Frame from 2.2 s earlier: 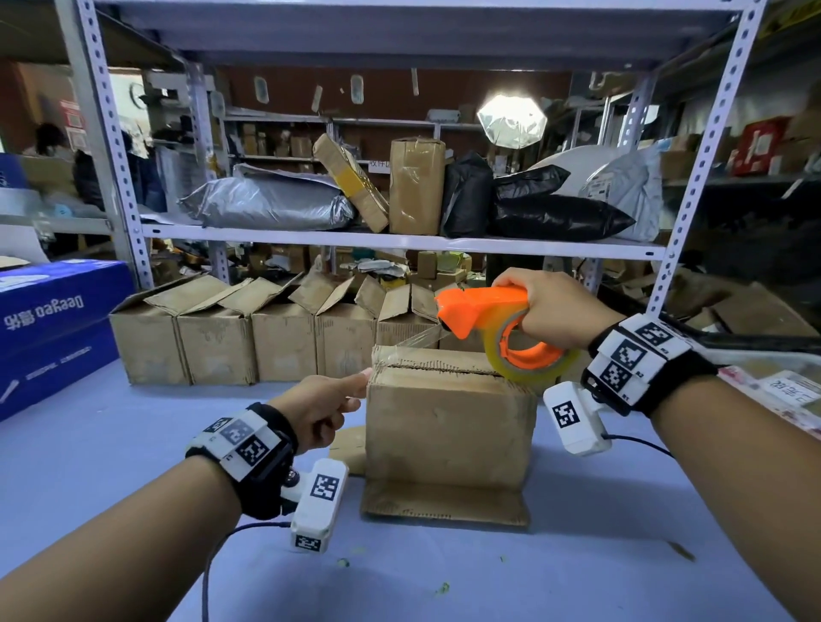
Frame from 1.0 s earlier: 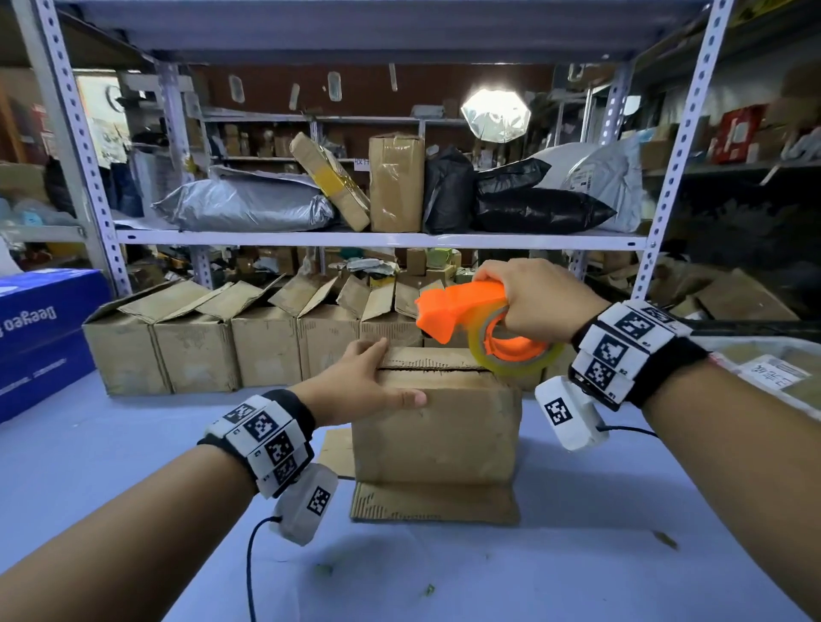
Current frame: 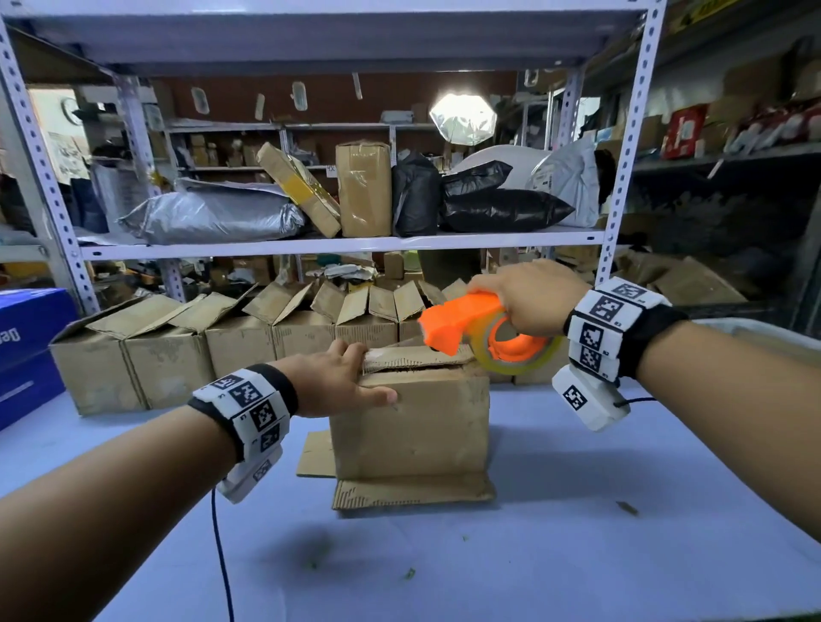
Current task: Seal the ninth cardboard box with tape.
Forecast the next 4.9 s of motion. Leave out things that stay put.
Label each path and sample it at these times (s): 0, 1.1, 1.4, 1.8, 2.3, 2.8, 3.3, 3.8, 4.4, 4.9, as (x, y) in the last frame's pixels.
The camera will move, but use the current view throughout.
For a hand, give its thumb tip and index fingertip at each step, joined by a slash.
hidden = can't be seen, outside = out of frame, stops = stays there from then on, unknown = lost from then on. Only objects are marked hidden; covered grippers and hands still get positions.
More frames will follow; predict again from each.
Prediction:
orange tape dispenser with clear tape roll: (488, 331) (519, 396) (532, 388) (539, 356) (534, 393) (562, 401) (521, 406) (534, 424) (523, 426) (523, 426)
left hand: (400, 392)/(367, 354) (470, 400)/(445, 335) (462, 401)/(428, 340) (461, 402)/(427, 343) (461, 400)/(425, 344) (459, 399)/(429, 340) (460, 400)/(430, 340) (460, 400)/(428, 340) (454, 353)/(427, 338) (389, 361)/(364, 340)
right hand: (499, 315)/(465, 294) (524, 398)/(496, 365) (533, 382)/(507, 354) (542, 355)/(513, 325) (541, 386)/(510, 362) (573, 393)/(538, 372) (528, 386)/(507, 381) (549, 429)/(548, 425) (450, 335)/(440, 348) (433, 368)/(441, 365)

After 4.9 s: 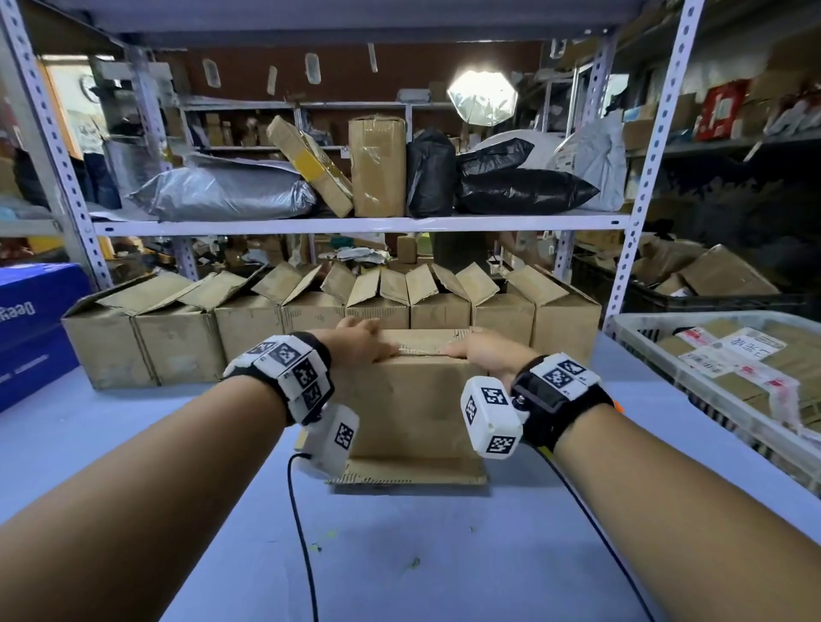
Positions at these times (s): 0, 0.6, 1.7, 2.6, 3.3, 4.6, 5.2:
brown cardboard box: (410, 405) (405, 402) (402, 379) (406, 384) (406, 384) (407, 393) (405, 367)
left hand: (399, 346)/(374, 323) (347, 339)/(353, 323) (301, 340)/(313, 345) (298, 360)/(315, 323) (351, 332)/(346, 324) (429, 370)/(412, 318) (382, 381)/(387, 308)
right hand: (444, 353)/(452, 351) (458, 352)/(451, 358) (501, 319)/(500, 323) (500, 352)/(474, 325) (459, 338)/(456, 351) (404, 339)/(413, 317) (422, 375)/(417, 306)

